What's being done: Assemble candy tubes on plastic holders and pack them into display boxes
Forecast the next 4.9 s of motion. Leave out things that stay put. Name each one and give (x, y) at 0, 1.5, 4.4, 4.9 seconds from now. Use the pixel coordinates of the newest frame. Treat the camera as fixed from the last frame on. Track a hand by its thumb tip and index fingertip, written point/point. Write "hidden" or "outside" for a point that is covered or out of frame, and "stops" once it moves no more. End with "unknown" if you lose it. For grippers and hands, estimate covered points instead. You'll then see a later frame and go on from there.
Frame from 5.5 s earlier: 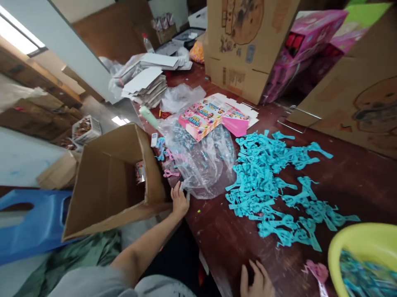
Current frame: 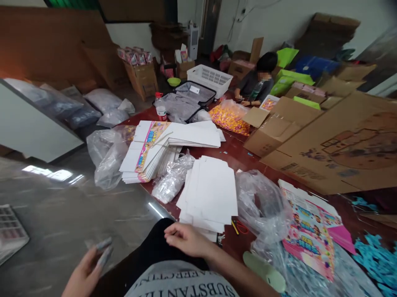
pale green handheld fan: (264, 271) hidden (258, 253) (231, 218)
left hand: (105, 251)/(106, 244) (144, 140)/(140, 132) unknown
right hand: (164, 238)/(161, 234) (180, 115)/(184, 117) (250, 251)/(267, 247) (224, 224)/(236, 212)

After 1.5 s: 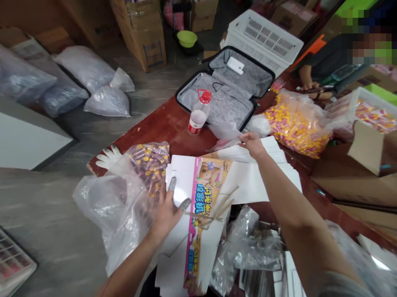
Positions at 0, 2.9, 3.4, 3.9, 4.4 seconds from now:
small translucent plastic bag: (226, 132) hidden hidden outside outside
right hand: (237, 134)/(243, 137) outside outside outside outside

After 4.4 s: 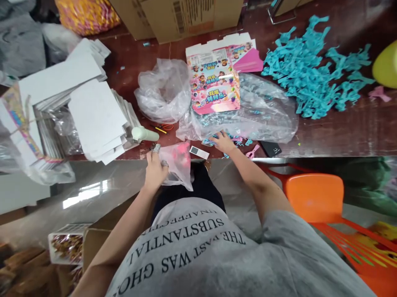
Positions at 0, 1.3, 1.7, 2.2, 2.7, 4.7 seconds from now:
small translucent plastic bag: (176, 164) (183, 153) (191, 155) (188, 155) (192, 156) (195, 149)
small bunch of pink and blue plastic holders: (226, 143) (238, 142) (238, 142) (238, 142) (245, 144) (211, 148)
left hand: (165, 163)/(160, 148) (167, 161)/(170, 144) (172, 164)/(176, 147) (173, 165)/(177, 144) (170, 166)/(174, 148) (174, 164)/(175, 154)
right hand: (216, 144)/(209, 138) (198, 149)/(189, 140) (210, 144)/(204, 142) (198, 164)/(196, 148) (222, 152)/(228, 136) (242, 126)/(255, 130)

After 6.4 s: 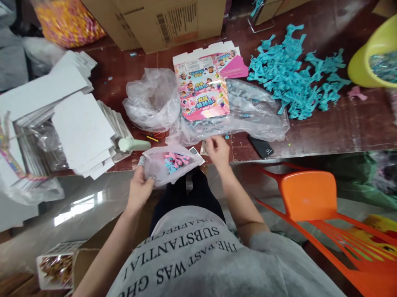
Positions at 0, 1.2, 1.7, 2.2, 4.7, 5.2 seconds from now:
small translucent plastic bag: (171, 163) (180, 157) (181, 153) (165, 155) stops
white remote control: (197, 154) hidden hidden (185, 206) hidden hidden
small bunch of pink and blue plastic holders: (176, 161) (163, 163) (158, 162) hidden hidden hidden
left hand: (153, 179)/(152, 164) (147, 170)/(151, 162) (168, 165)/(151, 157) (177, 247)/(165, 240) unknown
right hand: (205, 141)/(203, 140) (193, 144)/(195, 139) (196, 165)/(199, 161) (192, 214)/(185, 201) (173, 269)/(170, 264) (174, 276)/(163, 270)

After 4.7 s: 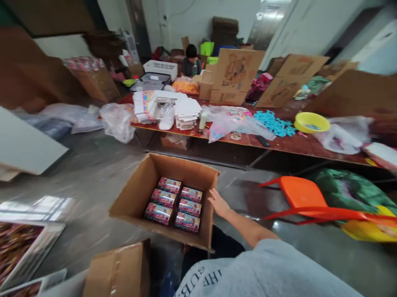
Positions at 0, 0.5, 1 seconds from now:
right hand: (212, 204)/(208, 201) (213, 209)/(206, 196) (288, 177)/(284, 178)

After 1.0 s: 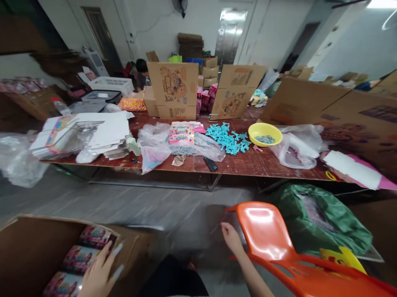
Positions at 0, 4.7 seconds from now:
large clear bag of candy tubes: (202, 148) (198, 105)
left hand: (123, 258)/(126, 244) (172, 92)/(171, 89)
right hand: (220, 224)/(218, 223) (183, 85)/(180, 91)

